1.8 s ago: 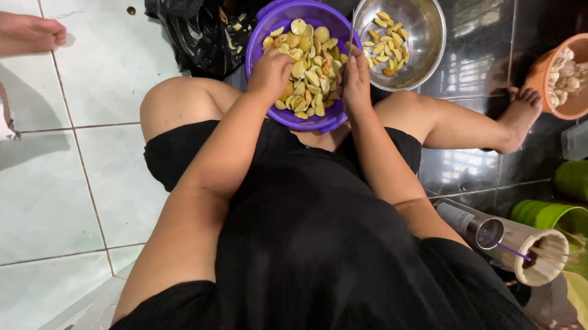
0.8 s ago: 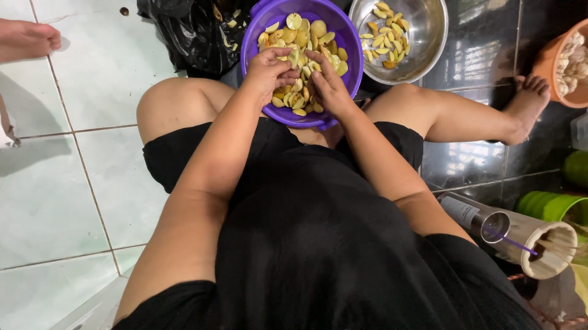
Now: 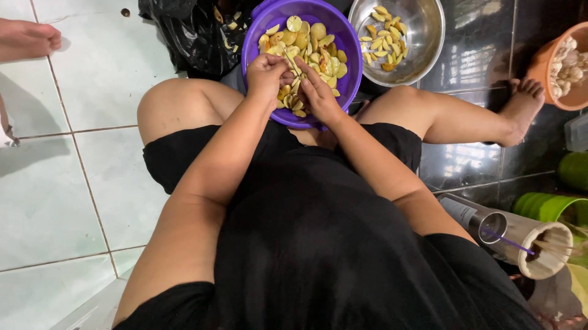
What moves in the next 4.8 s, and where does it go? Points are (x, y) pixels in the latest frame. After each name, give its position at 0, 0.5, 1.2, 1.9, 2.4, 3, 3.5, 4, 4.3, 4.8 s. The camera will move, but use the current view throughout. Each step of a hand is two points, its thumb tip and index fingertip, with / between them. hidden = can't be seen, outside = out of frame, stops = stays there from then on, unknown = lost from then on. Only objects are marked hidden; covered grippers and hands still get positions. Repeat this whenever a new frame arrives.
small knife with teal handle: (296, 72) (298, 70) (298, 73) (298, 77) (335, 45) (365, 28) (388, 17) (317, 51) (294, 71) (291, 70)
pale yellow vegetable slice: (292, 62) (293, 65) (301, 70) (300, 75) hidden hidden hidden hidden hidden hidden
pale yellow vegetable slice: hidden hidden hidden hidden hidden hidden hidden (297, 66) (289, 58) (287, 57)
left hand: (286, 61)/(280, 63) (289, 66)/(282, 67) (294, 70)/(287, 71) (295, 77)/(289, 76) (310, 69)/(304, 73) (357, 50)/(360, 47) (337, 66)/(345, 49) (299, 66)/(297, 64) (287, 60)/(282, 62) (283, 59)/(282, 58)
right hand: (302, 80)/(295, 58) (302, 78)/(296, 63) (302, 76)/(296, 62) (301, 80)/(293, 65) (340, 53)/(331, 54) (381, 62)/(410, 21) (371, 44)/(376, 25) (323, 60)/(313, 49) (300, 79)/(294, 54) (299, 80)/(292, 55)

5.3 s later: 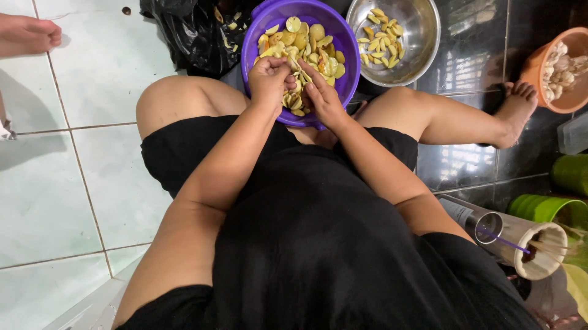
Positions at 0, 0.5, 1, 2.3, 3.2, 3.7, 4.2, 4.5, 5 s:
small knife with teal handle: (300, 73) (301, 73) (301, 74) (301, 76) (300, 73) (344, 42) (425, 43) (400, 35) (341, 32)
pale yellow vegetable slice: (294, 62) (294, 64) (296, 66) (305, 73) (304, 76) hidden hidden hidden hidden
left hand: (289, 63)/(286, 62) (291, 63)/(286, 64) (291, 65)/(287, 66) (297, 74)/(294, 73) (298, 77)/(296, 77) (312, 67)/(311, 66) (351, 35)/(352, 31) (270, 52)/(273, 48) (279, 68)/(292, 61)
right hand: (307, 84)/(300, 59) (308, 83)/(300, 61) (307, 83)/(299, 64) (306, 80)/(301, 58) (310, 81)/(300, 68) (347, 56)/(341, 51) (432, 39)/(433, 22) (396, 41)/(396, 25) (334, 46)/(348, 16)

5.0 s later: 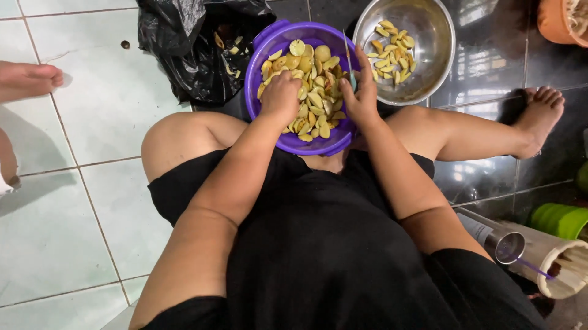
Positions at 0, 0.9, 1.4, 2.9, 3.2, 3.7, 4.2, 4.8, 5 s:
small knife with teal handle: (350, 64) (307, 85) (309, 84) (312, 81) (310, 80) (309, 85) stops
pale yellow vegetable slice: hidden (299, 72) (301, 73) (305, 73) (305, 74) (306, 78) (311, 82) (313, 84) (318, 83)
left hand: (284, 96)/(298, 88) (296, 72)/(291, 65) (297, 72)/(293, 68) (299, 72)/(302, 81) (297, 75)/(302, 85) (299, 77)/(302, 84) (299, 77)/(301, 92) (302, 83)/(306, 96) (307, 82)/(309, 99)
right hand: (344, 78)/(357, 47) (318, 95)/(308, 71) (317, 96)/(308, 74) (320, 94)/(309, 71) (320, 96)/(309, 74) (319, 98)/(309, 79) (319, 96)/(310, 80) (317, 97)/(308, 74) (319, 93)/(310, 73)

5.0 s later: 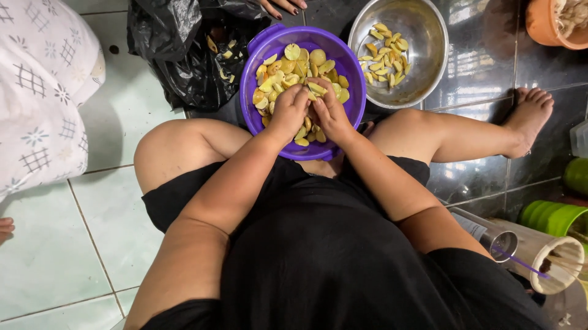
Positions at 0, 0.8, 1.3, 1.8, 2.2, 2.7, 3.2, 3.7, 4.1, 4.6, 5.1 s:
small knife with teal handle: (310, 93) (322, 80) (314, 91) (342, 72) (385, 60) (365, 63) (346, 66) (323, 80) (316, 80) (312, 82) (310, 81)
pale yellow vegetable slice: (316, 88) (332, 80) (321, 87) (353, 74) (396, 67) hidden hidden hidden hidden hidden hidden
pale yellow vegetable slice: hidden hidden hidden hidden hidden hidden hidden (299, 67) (303, 71) (308, 73) (309, 79)
left hand: (305, 87)/(308, 104) (313, 96)/(306, 105) (312, 91)/(312, 94) (336, 75)/(326, 90) (376, 69)/(376, 76) (277, 77)/(278, 66) (280, 100)/(295, 89) (297, 71)/(295, 67) (301, 69)/(297, 69) (303, 72)/(301, 74) (306, 78)/(303, 80)
right hand: (318, 99)/(308, 78) (334, 87)/(324, 74) (311, 96)/(312, 73) (341, 84)/(345, 66) (379, 74)/(392, 55) (393, 63)/(412, 42) (341, 81)/(348, 56) (327, 92)/(330, 65) (319, 92)/(315, 66) (318, 91)/(315, 65) (316, 93)/(310, 74)

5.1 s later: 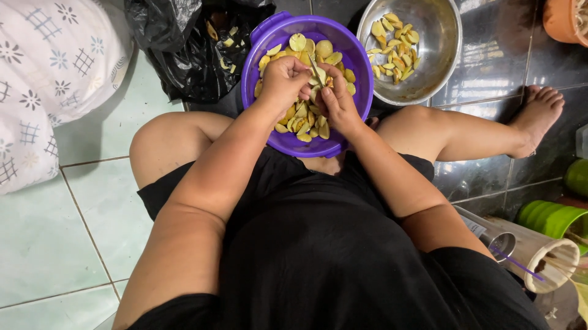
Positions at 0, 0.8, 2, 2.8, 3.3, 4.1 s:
small knife with teal handle: (318, 76) (319, 79) (342, 55) (326, 61) (331, 62) (330, 69)
pale yellow vegetable slice: (317, 73) (320, 73) (348, 66) hidden hidden hidden
left hand: (313, 72)/(310, 74) (311, 73)/(315, 89) (301, 61)/(293, 77) (279, 52)/(279, 54) (287, 65)/(295, 53) (299, 55)/(302, 46)
right hand: (324, 89)/(317, 68) (329, 88)/(323, 60) (346, 75)/(345, 62) (333, 77)/(338, 48) (336, 75)/(329, 61) (338, 78)/(333, 58)

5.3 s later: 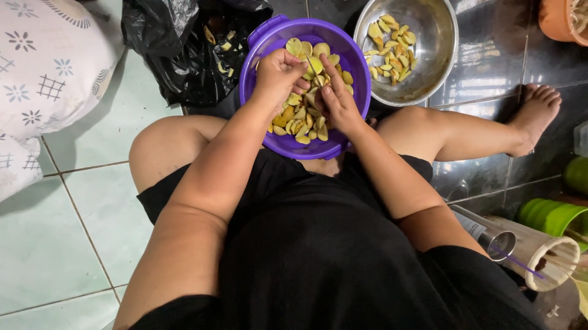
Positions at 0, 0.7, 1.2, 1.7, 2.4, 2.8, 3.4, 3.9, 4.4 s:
small knife with teal handle: (318, 78) (320, 75) (320, 74) (316, 78) (351, 54) (333, 77) (324, 74) (321, 78) (313, 78)
pale yellow vegetable slice: (313, 66) (318, 72) (317, 83) (305, 88) hidden hidden hidden hidden hidden
left hand: (309, 64)/(302, 66) (312, 68)/(306, 70) (315, 75)/(311, 76) (307, 79)/(302, 78) (302, 104)/(304, 109) (311, 88)/(307, 84) (311, 107)/(307, 103) (302, 66)/(301, 53) (305, 64)/(299, 59)
right hand: (322, 87)/(323, 56) (326, 86)/(321, 63) (326, 87)/(322, 73) (326, 87)/(317, 82) (356, 62)/(349, 49) (334, 92)/(333, 66) (322, 87)/(321, 67) (327, 83)/(314, 72) (322, 82)/(320, 46)

